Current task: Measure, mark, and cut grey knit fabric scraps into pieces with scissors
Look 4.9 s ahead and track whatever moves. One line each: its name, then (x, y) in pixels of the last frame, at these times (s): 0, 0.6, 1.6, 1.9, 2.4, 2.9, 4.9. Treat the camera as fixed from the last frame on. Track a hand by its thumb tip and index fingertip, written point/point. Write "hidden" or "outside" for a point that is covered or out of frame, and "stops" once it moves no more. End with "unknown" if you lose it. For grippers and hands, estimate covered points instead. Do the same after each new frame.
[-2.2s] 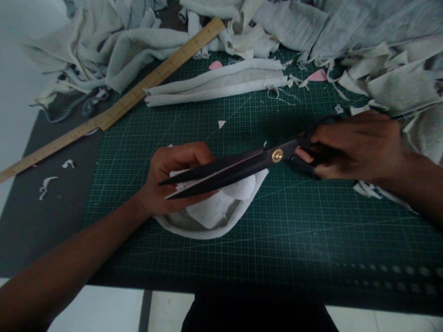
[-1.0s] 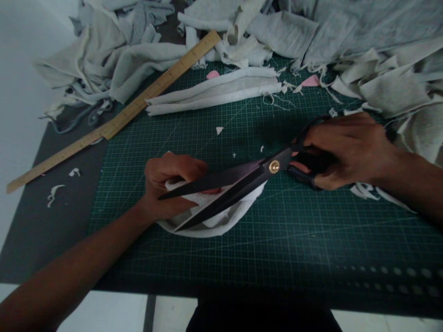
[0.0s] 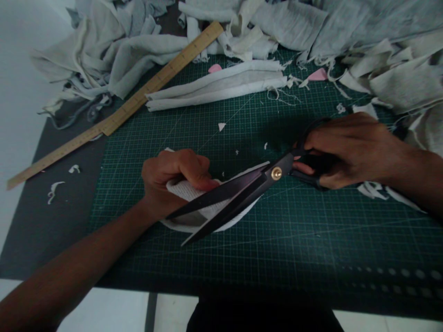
black tailor scissors: (267, 178) (267, 183) (267, 186) (267, 185) (259, 181) (266, 176) (279, 167)
light grey knit fabric piece: (208, 202) (207, 202) (205, 201) (203, 201) (215, 202) (219, 194) (233, 183)
left hand: (219, 201)/(203, 194) (223, 201)/(206, 203) (231, 211)/(214, 204) (230, 214)/(214, 203) (239, 209)/(232, 209) (238, 190)/(235, 186) (246, 175)/(237, 167)
right hand: (296, 164)/(306, 163) (302, 170)/(306, 166) (307, 177)/(307, 170) (304, 174)/(307, 169) (307, 170)/(300, 166) (318, 175)/(313, 171) (334, 164)/(336, 170)

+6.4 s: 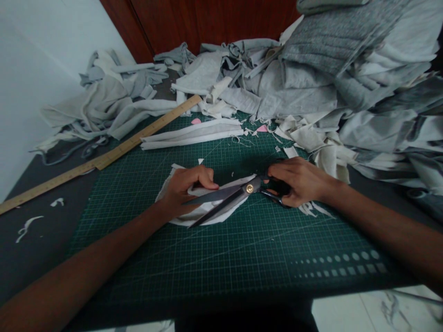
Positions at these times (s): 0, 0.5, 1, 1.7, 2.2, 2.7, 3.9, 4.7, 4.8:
black tailor scissors: (244, 190) (244, 188) (238, 188) (239, 186) (240, 186) (242, 186) (246, 207) (246, 184) (246, 184)
left hand: (218, 198)/(212, 193) (218, 195)/(212, 194) (219, 194)/(209, 196) (225, 197)/(212, 198) (224, 194)/(211, 197) (225, 192)/(212, 198) (220, 181)/(210, 186) (223, 195)/(208, 195) (223, 195)/(209, 196)
right hand: (269, 188)/(274, 187) (270, 183)/(272, 186) (273, 185)/(271, 186) (269, 183)/(271, 186) (269, 186)/(272, 186) (271, 190)/(274, 187) (273, 193)/(275, 196) (267, 181)/(270, 182) (267, 181)/(270, 183)

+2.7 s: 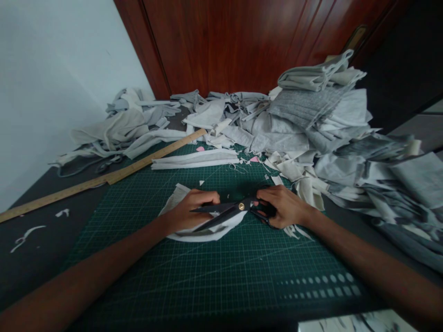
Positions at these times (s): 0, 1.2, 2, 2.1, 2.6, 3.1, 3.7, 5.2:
black tailor scissors: (237, 207) (241, 228) (241, 206) stops
left hand: (224, 211)/(212, 216) (220, 201)/(211, 206) (223, 213)/(209, 214) (223, 213)/(210, 214) (222, 212)/(213, 210) (222, 213)/(211, 213) (222, 211)/(205, 213) (218, 213)/(216, 218)

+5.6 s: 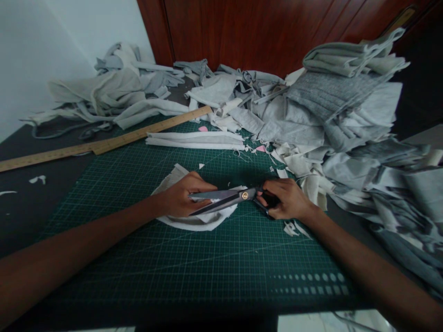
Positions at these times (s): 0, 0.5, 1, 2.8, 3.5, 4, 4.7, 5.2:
black tailor scissors: (241, 196) (241, 195) (241, 195) (242, 194) (242, 192) (278, 150) (300, 135) (293, 137)
light grey knit fabric piece: (198, 214) (198, 215) (198, 215) (200, 213) (201, 213) (206, 210) (207, 211) (205, 205)
left hand: (218, 199)/(215, 204) (214, 201)/(215, 204) (219, 204)/(212, 207) (213, 195)/(220, 198) (217, 198)/(218, 200) (219, 198)/(204, 207) (221, 199)/(205, 207) (215, 176)/(210, 192)
right hand: (266, 198)/(265, 200) (265, 197)/(267, 201) (267, 200)/(266, 202) (264, 199)/(265, 200) (266, 197)/(267, 201) (266, 182)/(271, 179) (295, 155)/(294, 157) (287, 157)/(287, 161)

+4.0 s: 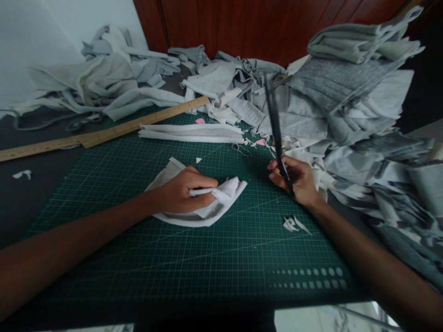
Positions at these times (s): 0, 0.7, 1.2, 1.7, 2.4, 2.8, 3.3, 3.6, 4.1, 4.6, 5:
black tailor scissors: (278, 143) (303, 127) (295, 129) (291, 130) (288, 133) (283, 138) (295, 99) (274, 86) (257, 76) (247, 83) (238, 90)
light grey knit fabric piece: (203, 207) (204, 207) (202, 201) (201, 200) (200, 198) (199, 199) (199, 192) stops
left hand: (217, 194)/(200, 203) (218, 195)/(201, 203) (212, 171)/(207, 187) unknown
right hand: (266, 177)/(270, 174) (297, 148)/(295, 150) (288, 150)/(288, 155) (287, 152)/(286, 159) (280, 169)/(277, 164) (273, 180)/(268, 163) (270, 134)/(275, 126) unknown

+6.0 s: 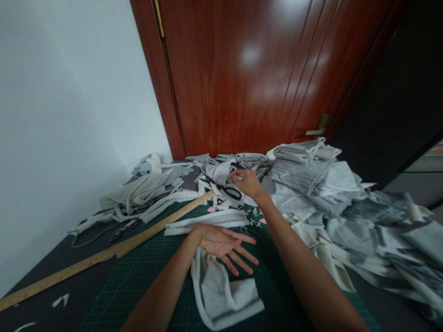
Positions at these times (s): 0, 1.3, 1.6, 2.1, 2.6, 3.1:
left hand: (240, 243)/(260, 245) (236, 238)/(257, 245) (235, 238)/(255, 243) (236, 232)/(256, 241) (237, 230)/(257, 241) (241, 221)/(258, 229)
right hand: (234, 175)/(230, 177) (236, 169)/(240, 165) (241, 165)/(246, 162) (244, 156)/(248, 156) (271, 153)/(263, 151) (266, 153)/(262, 151)

